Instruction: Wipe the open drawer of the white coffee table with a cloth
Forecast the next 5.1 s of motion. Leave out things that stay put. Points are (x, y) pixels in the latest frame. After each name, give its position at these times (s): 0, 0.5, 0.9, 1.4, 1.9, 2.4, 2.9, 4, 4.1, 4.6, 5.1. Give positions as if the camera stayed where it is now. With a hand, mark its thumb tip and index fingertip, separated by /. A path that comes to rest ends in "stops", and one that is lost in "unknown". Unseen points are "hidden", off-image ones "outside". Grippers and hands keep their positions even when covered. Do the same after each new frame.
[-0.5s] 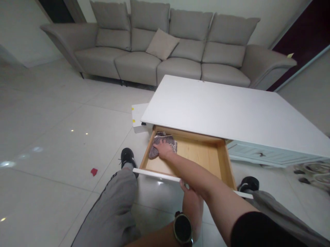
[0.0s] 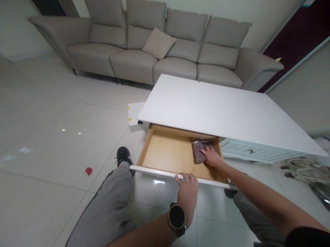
purple-gray patterned cloth: (203, 150) (171, 145) (169, 146) (199, 150) (158, 150) (157, 156) (167, 144) (198, 165) (192, 163) (176, 152) (192, 147)
left hand: (192, 183)/(192, 176) (176, 179)/(174, 177) (176, 179)/(174, 175) (175, 186)/(174, 175) (174, 178)/(174, 175) (175, 180)/(174, 175) (174, 179)/(174, 175) (174, 180)/(174, 174) (174, 179)/(174, 174) (174, 186)/(174, 175) (175, 185)/(174, 174)
right hand: (205, 159)/(198, 148) (165, 157)/(163, 144) (164, 155)/(162, 145) (194, 157)/(194, 148) (153, 161)/(148, 153) (153, 164)/(147, 159) (159, 146)/(160, 139) (199, 176)/(189, 170) (193, 172)/(184, 167) (174, 159)/(167, 151) (189, 151)/(186, 142)

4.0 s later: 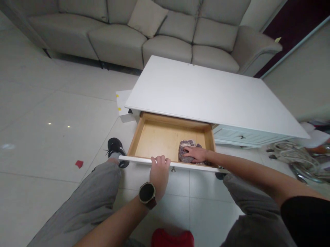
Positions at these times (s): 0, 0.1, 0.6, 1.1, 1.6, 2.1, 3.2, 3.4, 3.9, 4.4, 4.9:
purple-gray patterned cloth: (191, 152) (185, 151) (169, 141) (185, 135) (194, 152) (196, 147) (196, 143) (196, 144) (195, 140) (194, 139) (190, 141)
left hand: (166, 168)/(166, 162) (166, 167)/(166, 162) (166, 173)/(167, 163) (167, 173)/(166, 163) (168, 173)/(167, 163) (168, 167)/(168, 162) (165, 166)/(167, 164) (166, 167)/(168, 164) (166, 169)/(167, 164) (171, 172)/(171, 162) (185, 180)/(193, 167)
right hand: (192, 162)/(182, 157) (186, 159)/(177, 155) (167, 148)/(160, 140) (183, 139)/(179, 131) (192, 162)/(187, 146) (193, 155)/(188, 142) (193, 146)/(191, 138) (192, 146)/(191, 138) (191, 142)/(190, 134) (186, 140)/(188, 132) (185, 142)/(183, 133)

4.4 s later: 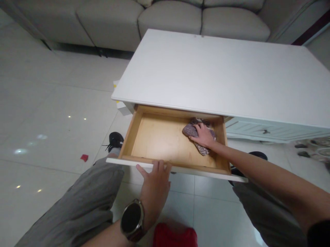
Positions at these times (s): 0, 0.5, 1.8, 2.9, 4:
purple-gray patterned cloth: (199, 135) (194, 137) (183, 148) (212, 151) (219, 152)
left hand: (167, 178)/(168, 165) (184, 187)/(195, 173) (183, 187)/(193, 174) (185, 191)/(193, 174) (186, 189)/(194, 174)
right hand: (190, 136)/(192, 126) (188, 139)/(186, 128) (178, 157)/(175, 160) (216, 167)/(218, 169) (223, 162)/(216, 164)

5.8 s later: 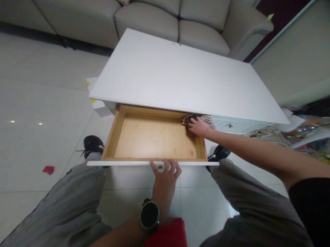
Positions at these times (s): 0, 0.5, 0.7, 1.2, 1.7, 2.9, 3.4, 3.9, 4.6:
purple-gray patterned cloth: (197, 123) (197, 124) (196, 124) (171, 129) (178, 128) (173, 119) (126, 114) (117, 115) (119, 119)
wooden drawer with white front: (156, 137) (156, 137) (157, 136) (157, 138) (158, 138) (159, 138) stops

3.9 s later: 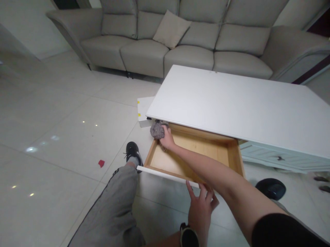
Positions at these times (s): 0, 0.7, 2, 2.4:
purple-gray patterned cloth: (159, 130) (160, 133) hidden (160, 138)

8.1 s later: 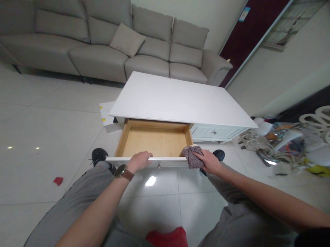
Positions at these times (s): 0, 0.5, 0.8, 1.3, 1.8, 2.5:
purple-gray patterned cloth: (193, 156) (191, 146) (192, 144) (192, 144) (148, 143) (167, 145)
wooden drawer with white front: (156, 143) (158, 139) stops
left hand: (152, 162)/(153, 158) (154, 152)/(153, 148) (140, 147)/(140, 145) (120, 145)/(120, 145) stops
right hand: (203, 164)/(194, 153) (199, 154)/(191, 143) (197, 150)/(191, 140) (195, 148)/(190, 140) (146, 147)/(143, 139) (169, 152)/(164, 141)

